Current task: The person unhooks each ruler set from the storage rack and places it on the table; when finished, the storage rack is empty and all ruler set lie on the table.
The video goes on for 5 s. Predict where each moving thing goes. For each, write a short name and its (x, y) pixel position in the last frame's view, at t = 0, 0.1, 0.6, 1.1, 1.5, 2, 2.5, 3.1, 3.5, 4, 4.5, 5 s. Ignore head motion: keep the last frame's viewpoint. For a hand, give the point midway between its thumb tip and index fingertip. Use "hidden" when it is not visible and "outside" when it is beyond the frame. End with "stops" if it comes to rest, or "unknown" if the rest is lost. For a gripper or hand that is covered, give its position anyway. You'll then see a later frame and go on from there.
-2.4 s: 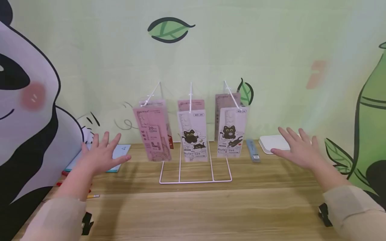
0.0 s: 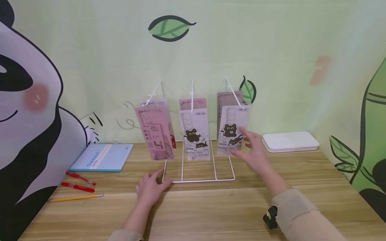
white cat ruler set: (233, 131) (233, 130) (241, 133) (249, 136) (253, 140) (259, 143) (282, 150) (314, 163) (324, 173) (328, 179) (328, 180) (333, 181)
right hand: (230, 137) (229, 137) (238, 134) (246, 135) (250, 138) (256, 140) (277, 144) (305, 152) (311, 161) (315, 166) (315, 166) (291, 154)

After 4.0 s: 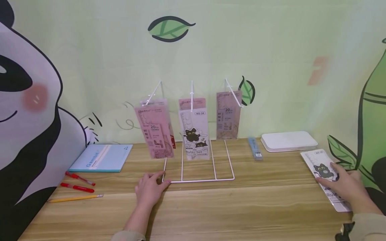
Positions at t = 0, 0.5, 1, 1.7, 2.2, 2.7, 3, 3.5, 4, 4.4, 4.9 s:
gray-purple ruler set: (228, 116) (228, 116) (228, 116) (228, 116) (227, 116) (231, 118) (237, 119) (246, 126) (254, 132) (259, 137) (261, 139)
right hand: (313, 165) (313, 166) (290, 154) (234, 133) (225, 128) (229, 126) (236, 124) (243, 123) (251, 127) (256, 131) (259, 133)

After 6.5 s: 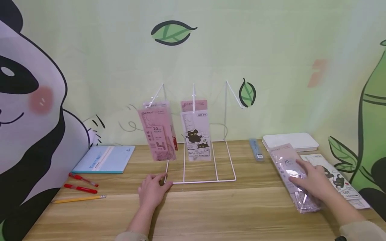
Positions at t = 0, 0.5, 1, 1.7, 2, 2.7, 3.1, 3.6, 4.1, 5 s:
gray-purple ruler set: (294, 177) (301, 184) stops
white cat ruler set: (197, 136) (197, 136) (197, 136) (197, 136) (197, 136) (197, 136) (196, 135) (204, 136) (213, 138) (221, 141)
right hand: (282, 164) (286, 170) (287, 171) (277, 161) (242, 155) (204, 150) (198, 148) (207, 145) (217, 140) (226, 141)

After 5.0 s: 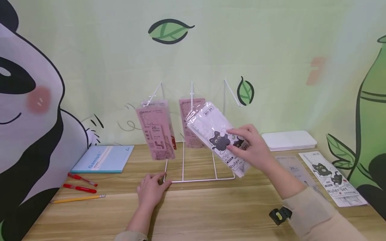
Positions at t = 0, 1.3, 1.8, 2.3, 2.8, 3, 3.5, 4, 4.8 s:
white cat ruler set: (220, 139) (273, 195) (280, 196) (281, 196) (278, 195) stops
pink ruler set: (189, 125) (189, 125) (189, 125) (189, 125) (189, 125) (189, 125) (189, 125) (192, 123) (211, 123)
right hand: (224, 140) (259, 177) (266, 181) (269, 181) (258, 166) (240, 156) (203, 139) (195, 132) (213, 122)

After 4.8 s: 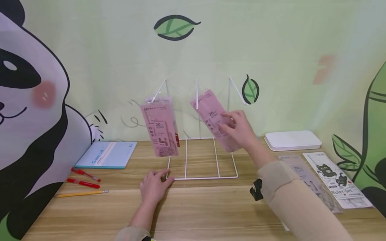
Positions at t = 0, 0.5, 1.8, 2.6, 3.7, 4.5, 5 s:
pink ruler set: (217, 121) (219, 128) (242, 164) (248, 178) (253, 198) (254, 177) (254, 177)
right hand: (217, 120) (218, 121) (237, 148) (239, 164) (242, 181) (224, 162) (179, 152)

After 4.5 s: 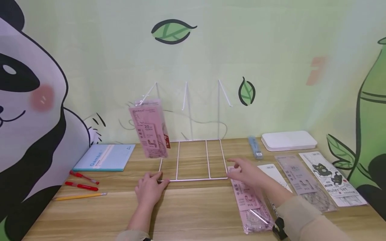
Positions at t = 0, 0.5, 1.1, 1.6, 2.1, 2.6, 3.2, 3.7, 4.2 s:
pink ruler set: (149, 130) (149, 130) (151, 130) (158, 127) (166, 128) (168, 128) (174, 139) (201, 166) (204, 188)
right hand: (221, 162) (177, 153) (159, 147) (168, 139) (174, 130) (176, 128) (181, 138) (199, 159) (196, 179)

